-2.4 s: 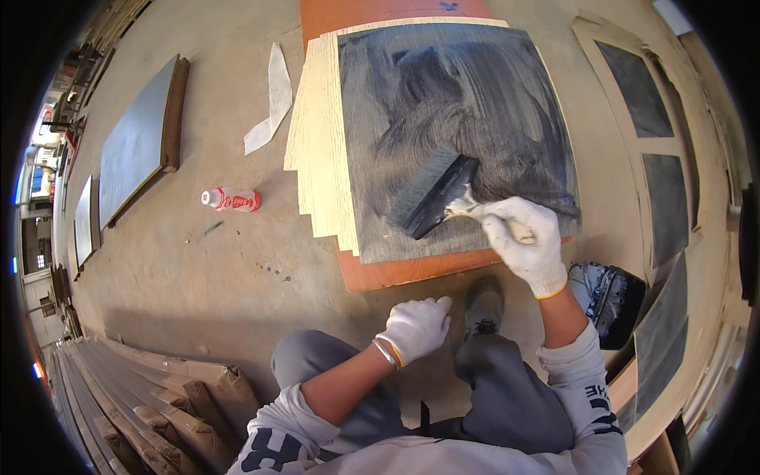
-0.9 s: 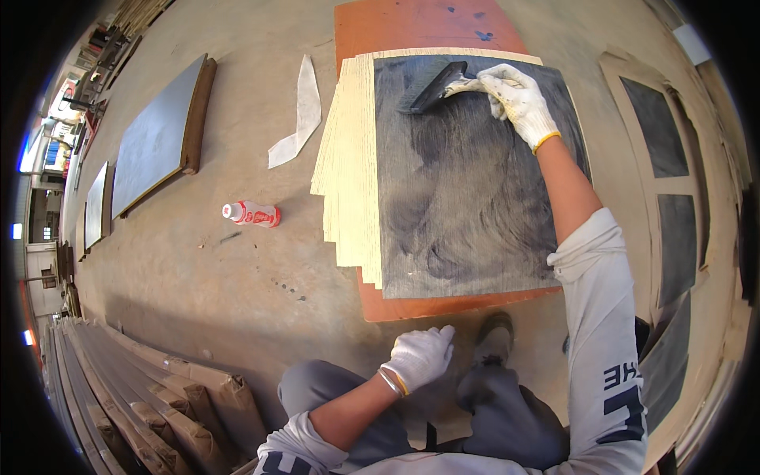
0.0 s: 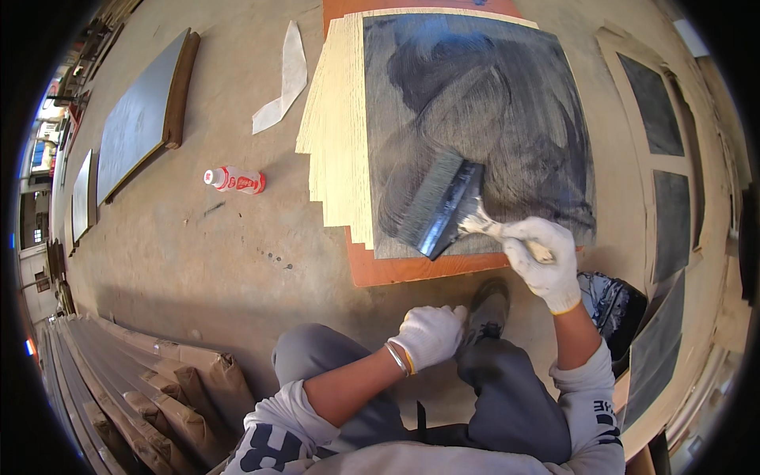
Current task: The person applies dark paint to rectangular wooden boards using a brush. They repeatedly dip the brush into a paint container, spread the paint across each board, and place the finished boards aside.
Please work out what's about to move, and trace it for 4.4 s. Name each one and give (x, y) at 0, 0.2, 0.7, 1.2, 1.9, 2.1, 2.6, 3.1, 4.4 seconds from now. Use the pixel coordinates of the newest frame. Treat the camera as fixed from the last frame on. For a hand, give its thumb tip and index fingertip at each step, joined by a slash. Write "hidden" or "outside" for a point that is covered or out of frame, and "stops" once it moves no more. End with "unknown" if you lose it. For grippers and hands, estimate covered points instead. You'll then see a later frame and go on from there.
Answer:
wide paint brush: (465, 215) (466, 230) (458, 233) (530, 251) (582, 225) (645, 256) (660, 404) (669, 410) (651, 474)
dark painted wooden board: (475, 131) (475, 131) (475, 131) (475, 131) (475, 131) (475, 131) (472, 123) (505, 129) (571, 405)
left hand: (457, 329)/(453, 318) (459, 331)/(454, 321) (467, 336)/(461, 327) (472, 338)/(470, 326) (338, 256)/(328, 236) (331, 231)/(348, 237) (353, 210)/(383, 208) (437, 254)/(450, 220) (517, 422)/(519, 418)
right hand: (507, 246)/(508, 235) (502, 267)/(509, 256) (487, 272)/(493, 262) (542, 292)/(553, 284) (605, 278)/(600, 261) (640, 332)/(641, 304) (623, 466)/(636, 437) (627, 472)/(643, 444) outside/(639, 471)

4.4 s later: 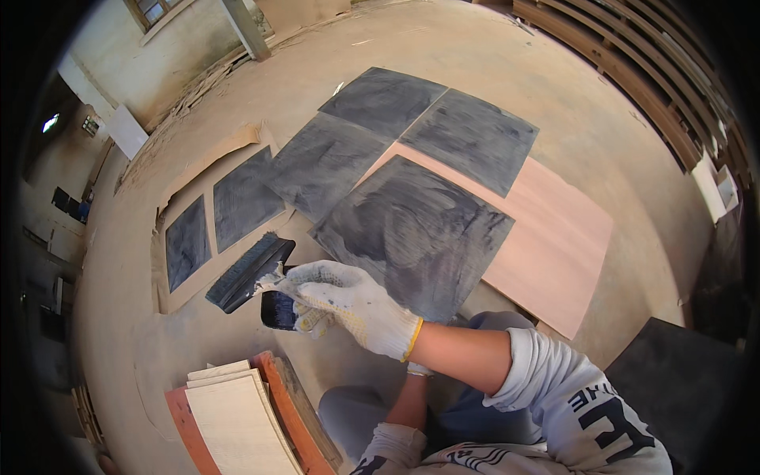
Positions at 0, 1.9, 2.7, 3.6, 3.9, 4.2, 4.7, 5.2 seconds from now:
wide paint brush: (266, 278) (255, 312) (244, 273) (306, 289) (302, 291) (304, 292) (280, 286) (250, 415)
dark painted wooden board: (413, 235) (409, 222) (380, 220) stops
left hand: (426, 324)/(430, 312) (432, 302)/(441, 300) (292, 438)/(275, 439) (323, 462)/(294, 462) (323, 467)/(296, 461) (325, 474)/(297, 463) (330, 460)/(300, 457) (303, 457)/(289, 463)
right hand: (304, 289)/(290, 279) (280, 321)/(271, 311) (245, 268)/(252, 258) (295, 284)/(298, 281) (292, 282)/(296, 281) (299, 282)/(303, 281) (285, 268)/(282, 272) (248, 402)/(246, 395)

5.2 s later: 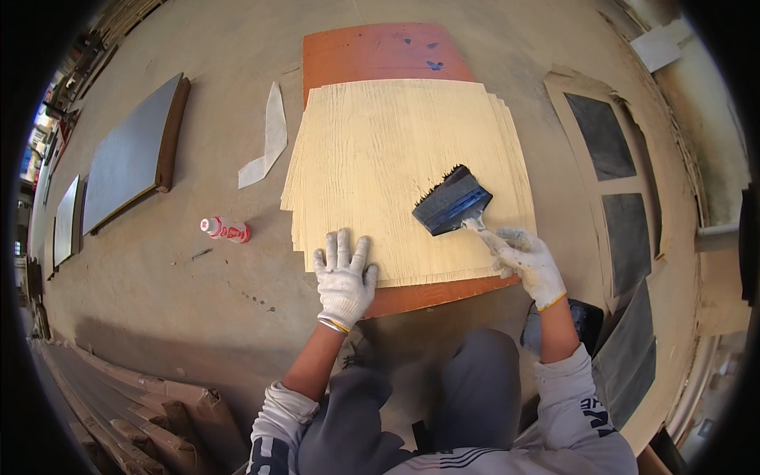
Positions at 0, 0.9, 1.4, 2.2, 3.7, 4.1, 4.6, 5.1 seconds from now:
wide paint brush: (465, 215) (433, 177) (433, 213) (482, 131) (506, 219) (503, 241) (493, 179) (454, 95)
left hand: (371, 267)/(359, 236) (355, 230)/(327, 207) (339, 236)/(326, 210) (332, 237)/(326, 217) (329, 235)/(324, 221) (327, 237)/(321, 223) (334, 234)/(327, 219) (336, 236)/(328, 222)
right hand: (500, 243)/(497, 225) (452, 188)/(448, 174) (455, 230)/(444, 212) (497, 150)/(494, 138) (523, 240)/(517, 217) (518, 263)/(511, 240) (510, 199)/(507, 180) (469, 104)/(472, 103)

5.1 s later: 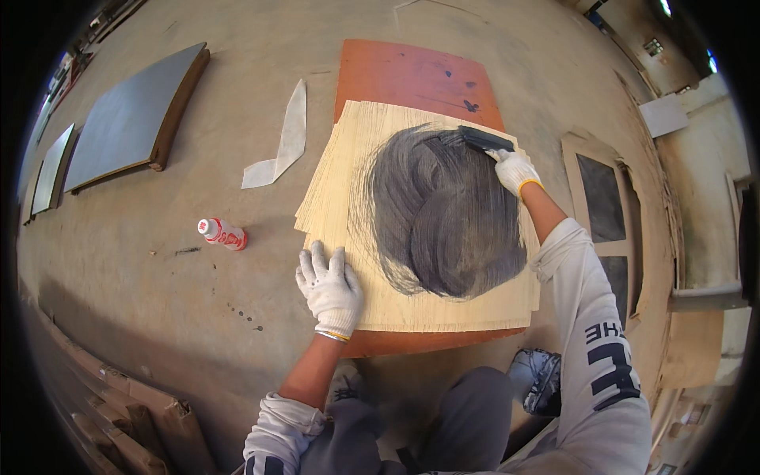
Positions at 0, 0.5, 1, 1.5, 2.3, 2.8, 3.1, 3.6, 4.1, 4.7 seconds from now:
wide paint brush: (487, 144) (484, 135) (397, 113) (397, 112) (431, 121) (494, 143) (510, 142) (401, 114) (430, 132) (402, 141)
right hand: (501, 156)/(501, 154) (501, 151)/(499, 146) (405, 134)/(407, 135) (400, 131)/(404, 129) (443, 138)/(443, 135) (510, 159)/(509, 154) (521, 156)/(518, 153) (410, 135)/(411, 133) (440, 141)/(440, 139) (436, 146)/(411, 134)

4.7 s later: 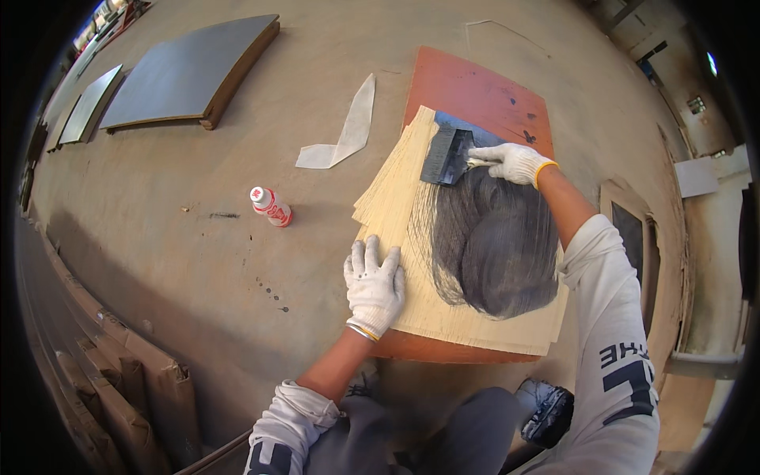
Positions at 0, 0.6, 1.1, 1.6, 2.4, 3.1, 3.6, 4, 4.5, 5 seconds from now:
wide paint brush: (461, 157) (454, 144) (465, 157) (474, 174) (427, 285) (451, 284) (474, 264) (479, 288) (442, 293) (444, 272)
left hand: (395, 272)/(391, 250) (322, 297)/(324, 286) (315, 303)/(317, 292) (317, 310)/(318, 298) (310, 319)/(312, 306) (321, 325)/(322, 313) (317, 327)/(319, 313) (320, 329)/(322, 316) (323, 334)/(325, 320) (331, 332)/(334, 318)
right hand: (492, 169)/(470, 152) (479, 154)/(471, 141) (486, 168)/(479, 157) (494, 188)/(486, 176) (460, 295)/(445, 280) (487, 288)/(470, 277) (519, 245)/(516, 235) (498, 252)/(496, 243) (445, 256)/(445, 246) (457, 237)/(456, 228)

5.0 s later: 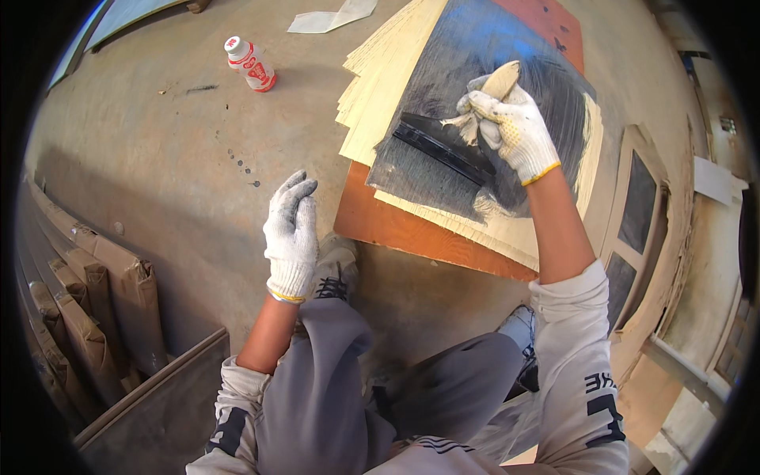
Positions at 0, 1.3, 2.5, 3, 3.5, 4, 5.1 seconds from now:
wide paint brush: (454, 140) (525, 209) (504, 194) (490, 200) (548, 224) (537, 201) (542, 210)
left hand: (304, 202)/(310, 185) (313, 205)/(320, 191) (329, 204)/(336, 187) (330, 207)/(332, 190) (326, 213)/(328, 194) (331, 191)/(333, 163) (555, 175)/(558, 193)
right hand: (476, 99)/(475, 91) (542, 173)/(542, 163) (517, 159)/(517, 148) (502, 167)/(505, 156) (569, 198)/(566, 188) (557, 173)/(555, 164) (574, 364)/(590, 341)

